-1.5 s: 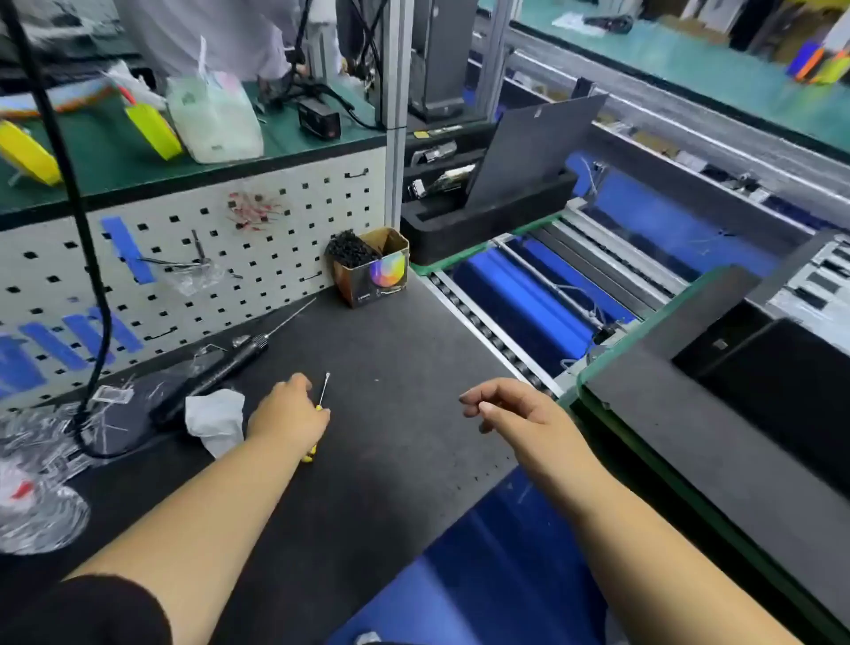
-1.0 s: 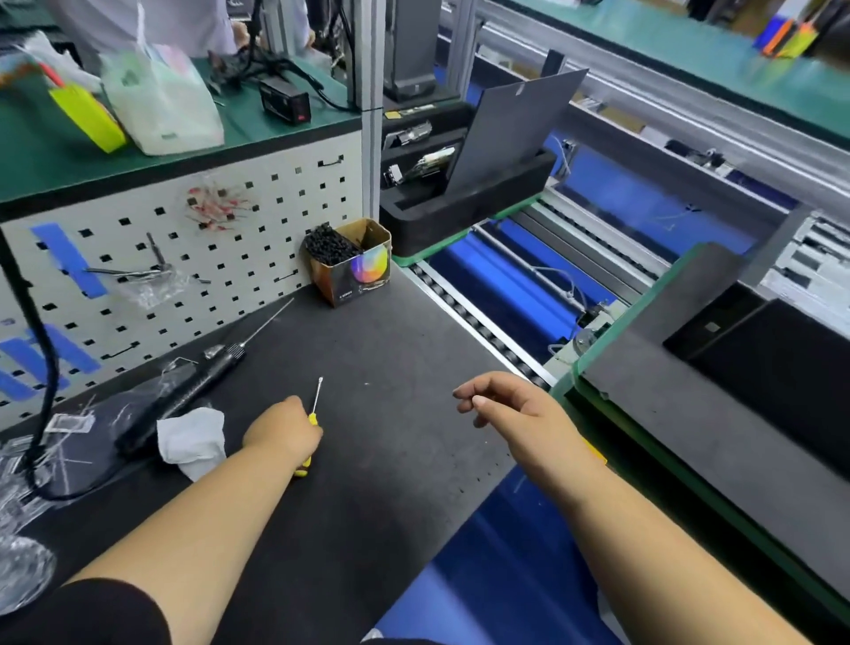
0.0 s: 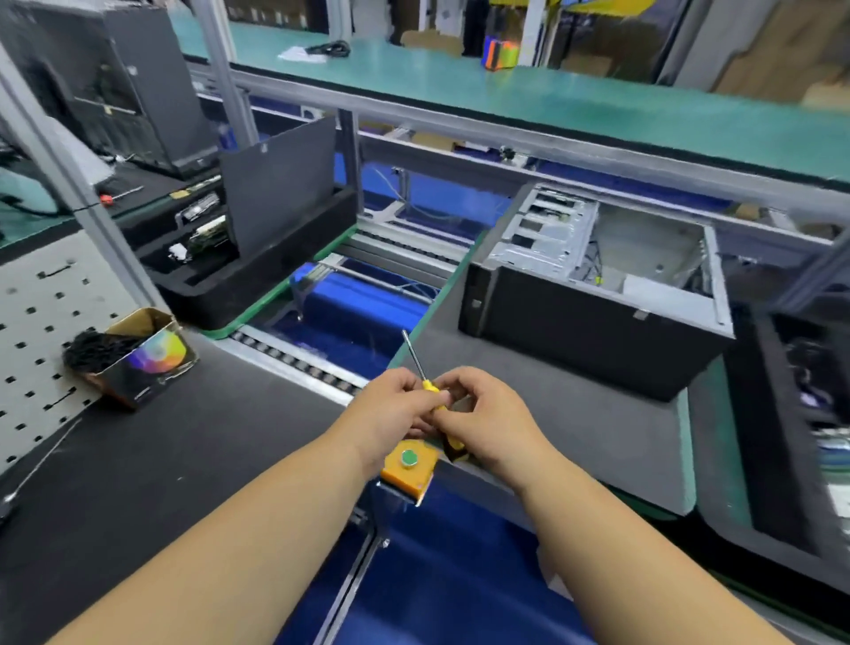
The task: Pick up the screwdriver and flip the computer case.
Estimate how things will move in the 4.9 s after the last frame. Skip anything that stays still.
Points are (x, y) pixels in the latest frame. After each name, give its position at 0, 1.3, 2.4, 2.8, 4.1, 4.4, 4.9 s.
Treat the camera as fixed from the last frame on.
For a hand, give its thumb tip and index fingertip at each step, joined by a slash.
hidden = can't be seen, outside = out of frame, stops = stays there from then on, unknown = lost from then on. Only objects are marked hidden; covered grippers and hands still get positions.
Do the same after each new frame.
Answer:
yellow and black screwdriver: (432, 390) (829, 470) (828, 481) stops
open black computer case: (600, 279) (600, 279) (600, 279) (593, 270) (588, 281) (600, 289) (611, 299)
left hand: (446, 395)/(431, 397) (738, 387)/(749, 382) (690, 349)/(706, 334) (607, 309)/(585, 271) (581, 295)/(543, 256) (601, 309)/(534, 265) (603, 315)/(548, 274)
right hand: (427, 409)/(430, 394) (811, 471)/(823, 472) (781, 400)/(785, 393) (707, 318)/(727, 297) (637, 316)/(647, 313) (649, 329)/(637, 337) (676, 322)/(659, 308)

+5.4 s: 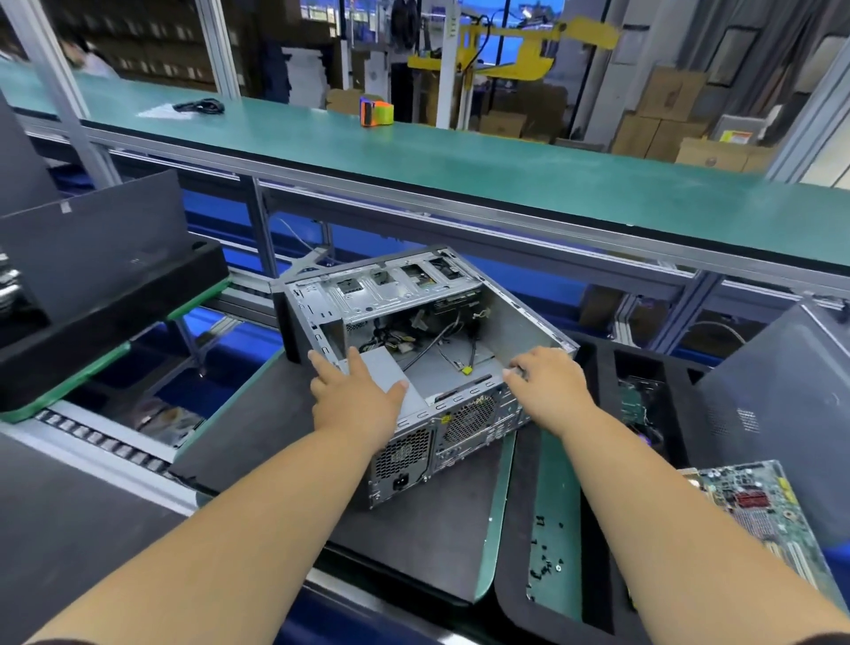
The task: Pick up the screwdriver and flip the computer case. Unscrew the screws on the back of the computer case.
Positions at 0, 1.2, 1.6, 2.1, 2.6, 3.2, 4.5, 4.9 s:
yellow and black screwdriver: (624, 544) (624, 544) (624, 544) (624, 544) (624, 544) (624, 544) (597, 423) (485, 377)
open black computer case: (418, 356) (404, 362) (395, 360) (400, 350) (404, 345) (411, 349) (417, 358) (397, 348)
left hand: (402, 375)/(348, 340) (353, 366)/(346, 321) (354, 354)/(349, 313) (361, 364)/(363, 320) (363, 352)/(363, 315) (473, 411)/(483, 385) (441, 406)/(449, 376) (398, 390)/(410, 373)
right hand: (508, 367)/(509, 368) (434, 404)/(462, 438) (467, 380)/(491, 377) (460, 384)/(498, 369) (466, 368)/(502, 355) (616, 469)/(627, 463) (595, 422)/(591, 410) (497, 379)/(488, 370)

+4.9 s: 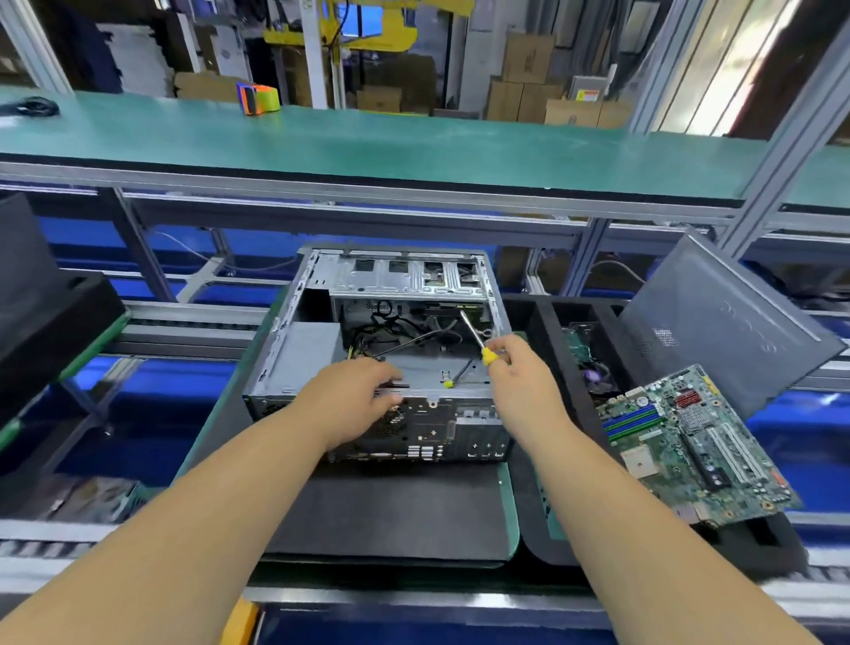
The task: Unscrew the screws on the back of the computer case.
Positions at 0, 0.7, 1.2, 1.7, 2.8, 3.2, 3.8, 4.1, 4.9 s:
yellow and black screwdriver: (489, 356) (482, 374) (440, 443) (439, 447) (436, 451) stops
left hand: (398, 390)/(402, 370) (421, 381)/(426, 374) (418, 421)/(427, 365) (423, 421)/(425, 364) (426, 398)/(428, 369) (432, 398)/(419, 377) stops
right hand: (493, 355)/(482, 349) (482, 382)/(483, 370) (452, 449)/(446, 441) (451, 449)/(444, 443) (449, 445)/(438, 441) (440, 444)/(428, 442) (440, 442)/(430, 439) (440, 435)/(412, 445) (433, 440)/(411, 460)

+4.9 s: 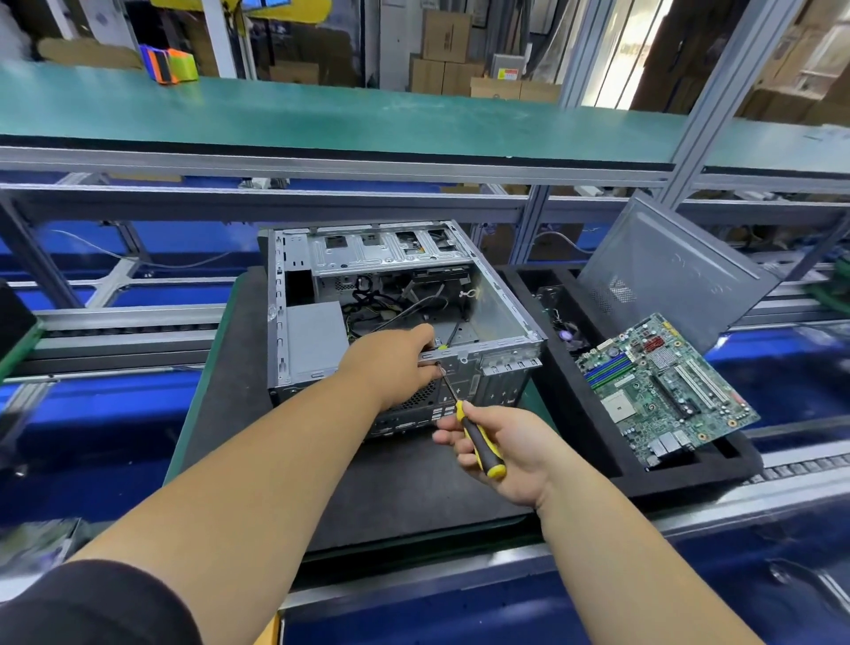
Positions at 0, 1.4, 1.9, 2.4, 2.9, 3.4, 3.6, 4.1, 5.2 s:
right hand: (457, 406)/(439, 429) (452, 414)/(478, 427) (461, 407)/(446, 432) (446, 409)/(453, 433) (446, 407)/(456, 432) (464, 407)/(463, 435) (457, 415)/(476, 427) (459, 411)/(449, 434) (464, 414)/(478, 429)

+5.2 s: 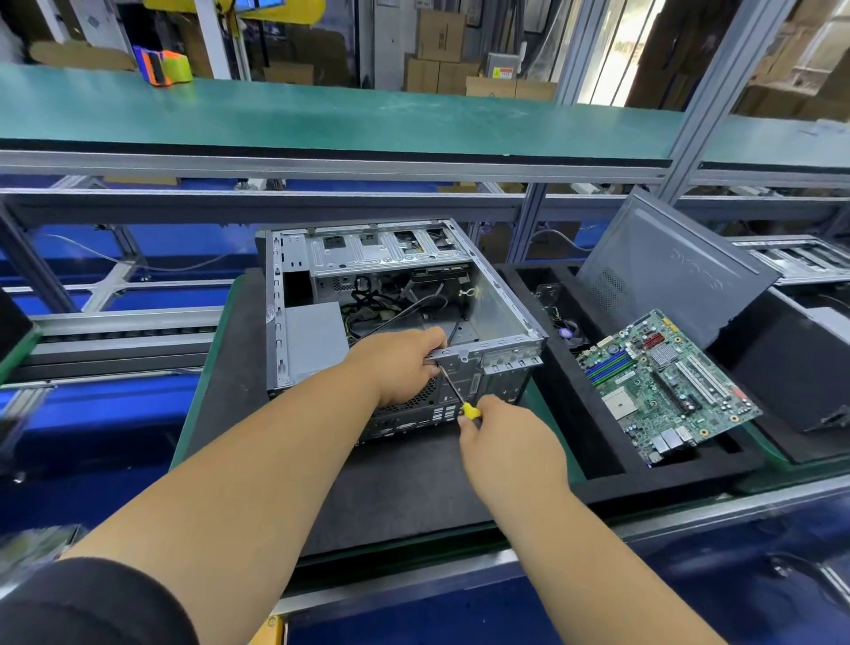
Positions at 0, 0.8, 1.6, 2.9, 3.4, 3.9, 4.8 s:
left hand: (436, 364)/(436, 353) (436, 363)/(436, 351) (436, 364)/(439, 349) (438, 363)/(453, 372) stops
right hand: (466, 412)/(480, 427) (468, 407)/(477, 426) (464, 409)/(455, 425) (457, 414)/(455, 421) (470, 414)/(452, 410) (458, 412)/(458, 405) (454, 414)/(464, 413)

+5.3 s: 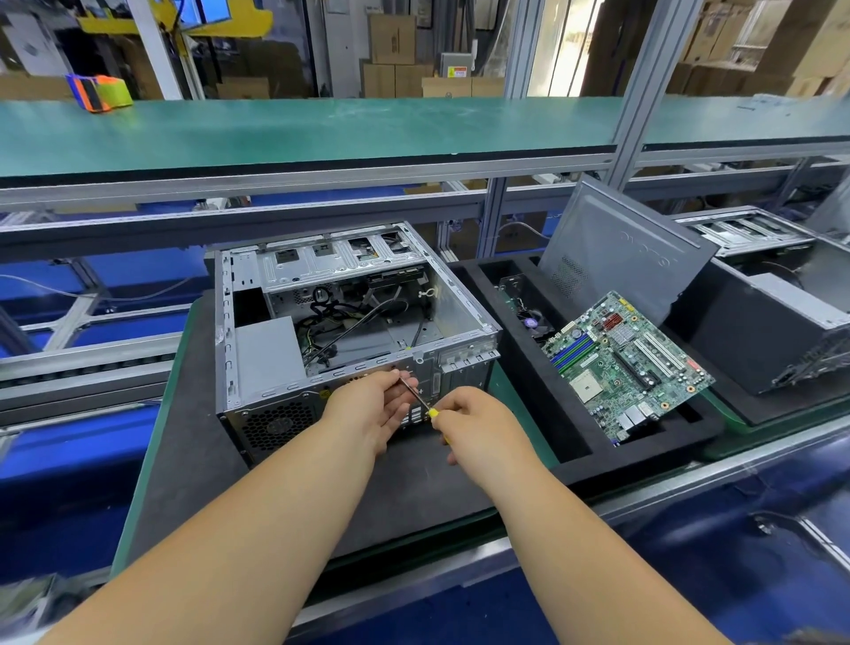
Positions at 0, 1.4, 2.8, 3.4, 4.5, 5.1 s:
yellow and black screwdriver: (433, 414) (571, 383) (464, 339) (487, 318) (428, 416) (426, 417)
open black computer case: (348, 330) (348, 330) (348, 328) (375, 324) (367, 329) (367, 329)
left hand: (398, 371)/(408, 372) (508, 364)/(516, 369) (327, 384)/(324, 369) (383, 376)/(370, 367) (398, 381)/(372, 378) (394, 379)/(371, 376)
right hand: (438, 416)/(430, 416) (545, 388)/(552, 387) (436, 345)/(438, 340) (469, 321)/(479, 307) (426, 417)/(423, 419) (427, 411)/(420, 422)

